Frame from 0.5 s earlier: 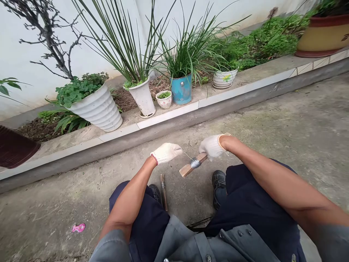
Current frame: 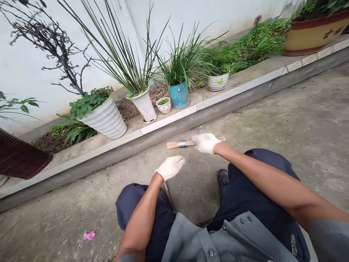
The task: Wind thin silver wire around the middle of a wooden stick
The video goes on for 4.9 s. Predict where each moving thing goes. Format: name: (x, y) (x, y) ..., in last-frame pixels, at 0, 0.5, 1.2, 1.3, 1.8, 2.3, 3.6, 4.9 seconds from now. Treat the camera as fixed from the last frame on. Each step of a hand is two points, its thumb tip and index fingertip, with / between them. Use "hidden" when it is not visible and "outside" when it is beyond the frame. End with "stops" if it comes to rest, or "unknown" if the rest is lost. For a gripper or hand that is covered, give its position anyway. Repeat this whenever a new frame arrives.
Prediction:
wooden stick with silver wire coil: (194, 143) (193, 194) (199, 171) (199, 183) (185, 141) (185, 179) (173, 153) (167, 152)
thin silver wire: (183, 151) (188, 179) (187, 173) (188, 177) (178, 152) (182, 171) (169, 156) (164, 149)
left hand: (184, 161)/(182, 167) (183, 172)/(180, 177) (181, 168)/(179, 174) (181, 170)/(179, 175) (178, 161)/(178, 167) (180, 166)/(178, 172) (170, 157)/(164, 164) (168, 149)/(165, 157)
right hand: (196, 147)/(196, 145) (208, 195)/(207, 188) (208, 173)/(204, 172) (209, 183)/(206, 180) (189, 148)/(191, 145) (200, 182)/(198, 174) (177, 167)/(179, 162) unknown

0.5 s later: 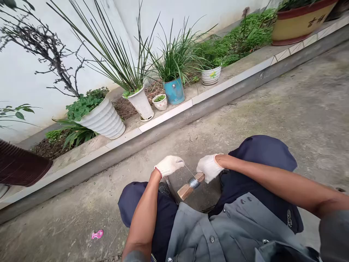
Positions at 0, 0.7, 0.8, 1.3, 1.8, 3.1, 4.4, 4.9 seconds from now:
wooden stick with silver wire coil: (194, 183) (199, 162) (199, 173) (184, 135) (186, 169) (173, 146) (167, 146) (168, 147)
thin silver wire: (189, 170) (188, 165) (189, 168) (178, 146) (183, 162) (169, 149) (164, 143) (165, 144)
left hand: (183, 164)/(181, 169) (181, 160)/(180, 166) (182, 162)/(180, 167) (178, 154)/(178, 160) (180, 159)/(179, 164) (171, 150)/(165, 157) (167, 143)/(165, 151) (168, 143)/(164, 152)
right hand: (209, 182)/(207, 177) (207, 163)/(203, 162) (209, 172)/(206, 169) (188, 141)/(189, 138) (200, 171)/(198, 164) (178, 159)/(179, 154) unknown

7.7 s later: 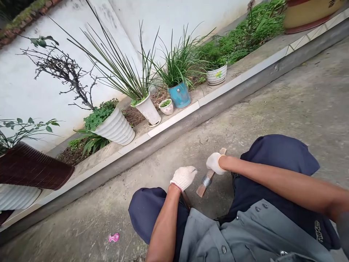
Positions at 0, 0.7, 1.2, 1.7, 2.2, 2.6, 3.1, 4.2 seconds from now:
wooden stick with silver wire coil: (210, 175) (204, 150) (198, 166) (207, 157) (191, 148) (207, 162) (192, 149) (207, 152)
thin silver wire: (201, 176) (194, 160) (193, 168) (195, 164) (188, 156) (195, 167) (190, 157) (194, 161)
left hand: (196, 171)/(196, 175) (194, 170)/(195, 172) (191, 168)/(193, 170) (192, 169)/(193, 172) (189, 164)/(191, 169) (190, 167)/(193, 170) (190, 165)/(193, 170) (191, 168)/(193, 172)
right hand: (216, 174)/(215, 172) (209, 156)/(208, 152) (212, 172)/(211, 169) (218, 162)/(213, 160) (200, 160)/(200, 159) (218, 166)/(214, 164) (202, 160)/(201, 158) (212, 160)/(211, 156)

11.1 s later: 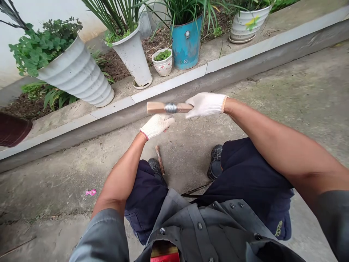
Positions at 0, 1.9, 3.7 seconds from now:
wooden stick with silver wire coil: (174, 108) (181, 132) (178, 126)
thin silver wire: (172, 114) (177, 128) (174, 127)
right hand: (188, 120)/(191, 116) (197, 131)/(199, 126) (192, 128)/(194, 123)

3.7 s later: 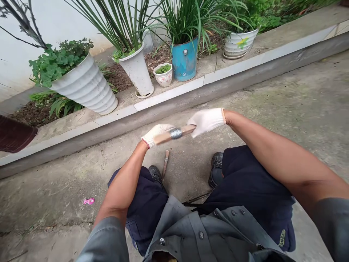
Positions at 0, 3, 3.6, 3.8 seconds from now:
thin silver wire: (174, 134) (176, 132) (181, 138) (179, 139)

